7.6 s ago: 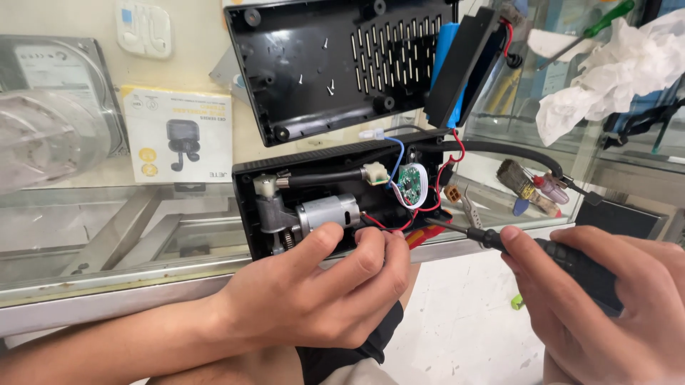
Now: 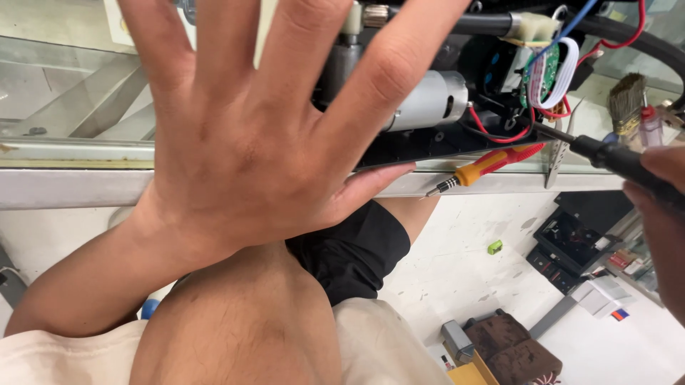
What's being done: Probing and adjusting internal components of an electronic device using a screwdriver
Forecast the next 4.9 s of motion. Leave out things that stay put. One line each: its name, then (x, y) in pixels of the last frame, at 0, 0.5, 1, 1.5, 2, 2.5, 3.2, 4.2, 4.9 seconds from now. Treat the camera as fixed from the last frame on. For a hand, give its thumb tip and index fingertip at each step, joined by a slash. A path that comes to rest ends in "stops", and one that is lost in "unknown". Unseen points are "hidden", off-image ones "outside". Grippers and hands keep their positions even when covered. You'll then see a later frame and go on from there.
black-handled screwdriver: hidden (623, 162) (610, 161) (596, 159) (592, 160) (587, 169) outside outside outside
open black device housing with motor: (449, 70) (433, 88) (435, 90) (437, 92) (447, 84) (440, 96) (474, 72) (465, 61) (462, 64)
left hand: (442, 124)/outside (431, 114)/outside (427, 121)/outside (422, 128)/outside (418, 145)/outside (425, 141)/outside (422, 165)/outside (409, 154)/outside (417, 146)/outside

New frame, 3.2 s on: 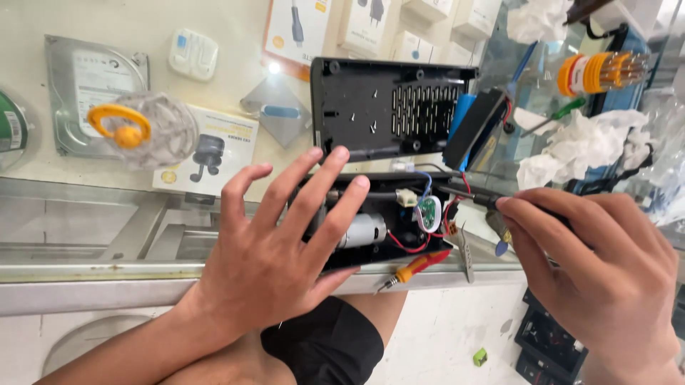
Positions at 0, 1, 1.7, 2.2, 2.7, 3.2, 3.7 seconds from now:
black-handled screwdriver: (495, 201) (510, 210) (510, 210) (468, 203) (494, 201) (511, 205) (503, 210)
left hand: (360, 264)/(362, 184) (352, 258)/(356, 178) (355, 253)/(354, 177) (351, 252)/(355, 178) (346, 255)/(354, 175) stops
right hand: (511, 218)/(506, 208) (504, 219)/(489, 206) (499, 223)/(486, 205) (480, 229)/(473, 202) (471, 208)/(477, 192) (493, 231)/(472, 197) (471, 218)/(472, 201)

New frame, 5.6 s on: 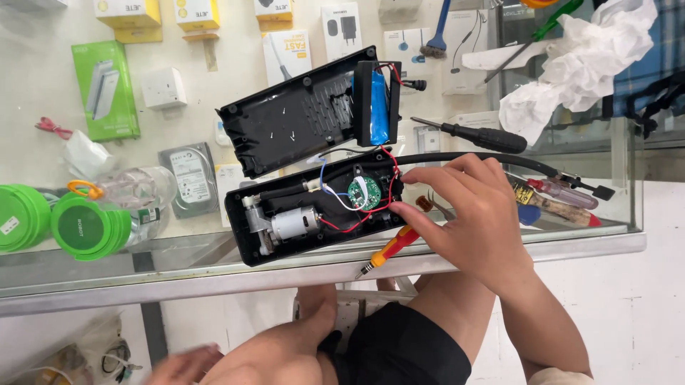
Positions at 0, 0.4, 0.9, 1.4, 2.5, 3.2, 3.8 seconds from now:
open black device housing with motor: (316, 209) (319, 204) (306, 198) (301, 199) (294, 200) stops
left hand: (204, 338)/(219, 369) (329, 258)/(313, 233) (356, 213)/(338, 196) (342, 190)/(325, 198) (339, 202)/(328, 225) (346, 215)/(337, 221) (336, 227)/(345, 214)
right hand: (392, 201)/(409, 182) (393, 193)/(395, 184) (385, 190)/(386, 182) (385, 188)/(380, 184) (380, 192)/(374, 186) (389, 194)/(380, 186) (382, 192)/(378, 187)

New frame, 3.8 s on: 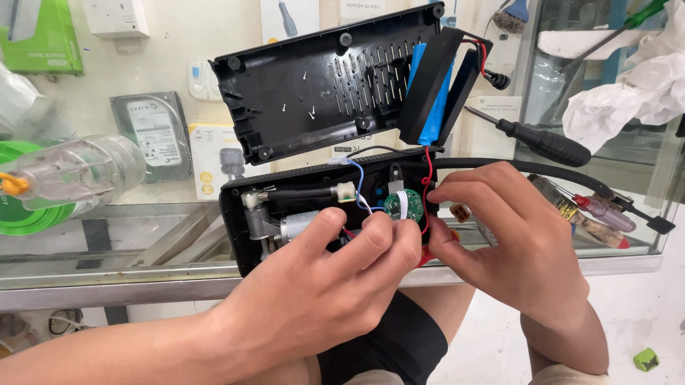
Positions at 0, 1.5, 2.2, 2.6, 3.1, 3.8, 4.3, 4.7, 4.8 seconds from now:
left hand: (388, 256)/(392, 233) (391, 199)/(383, 223) (385, 190)/(377, 221) (384, 194)/(380, 217) (383, 195)/(379, 219) (388, 192)/(376, 213) (398, 219)/(362, 208) (390, 224)/(372, 199) (390, 223)/(372, 202)
right hand: (436, 205)/(435, 200) (431, 196)/(429, 192) (428, 194)/(428, 189) (429, 195)/(424, 181) (449, 195)/(446, 182) (436, 222)/(427, 221) (419, 219)/(428, 226) (423, 216)/(428, 214) (421, 214)/(426, 195)

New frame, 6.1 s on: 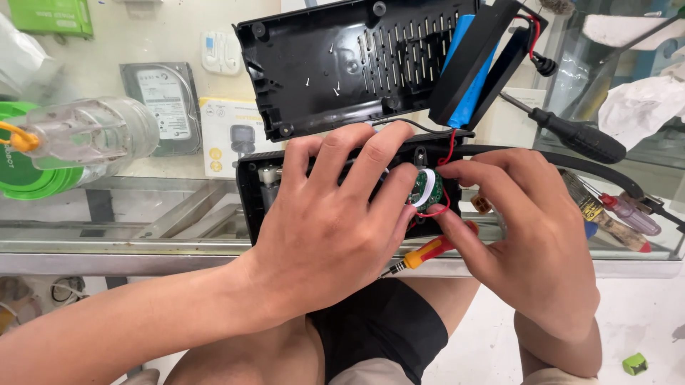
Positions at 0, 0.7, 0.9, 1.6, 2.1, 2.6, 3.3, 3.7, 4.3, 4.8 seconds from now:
open black device housing with motor: (348, 192) (347, 194) (348, 194) (347, 194) (348, 193) (342, 184) (405, 175) (426, 177) (394, 190) (411, 191)
round green circuit board: (426, 188) (421, 186) (420, 186) (419, 186) (417, 182) (410, 175) (452, 178) (458, 185) (428, 196) (447, 189)
left hand: (409, 187)/(398, 179) (387, 171)/(388, 185) (388, 170)/(387, 183) (382, 165)/(383, 181) (385, 165)/(378, 179) (392, 155)/(385, 174) (421, 177)/(416, 188) (423, 181)/(420, 188) (417, 183)/(410, 184) (436, 202)/(432, 185)
right hand: (441, 202)/(449, 173) (438, 193)/(445, 174) (439, 193)/(441, 171) (439, 188)/(441, 174) (442, 187)/(440, 167) (441, 188)/(438, 176) (475, 189)/(473, 186) (500, 170)/(486, 202) (460, 166)/(464, 189) (465, 181)/(478, 209)

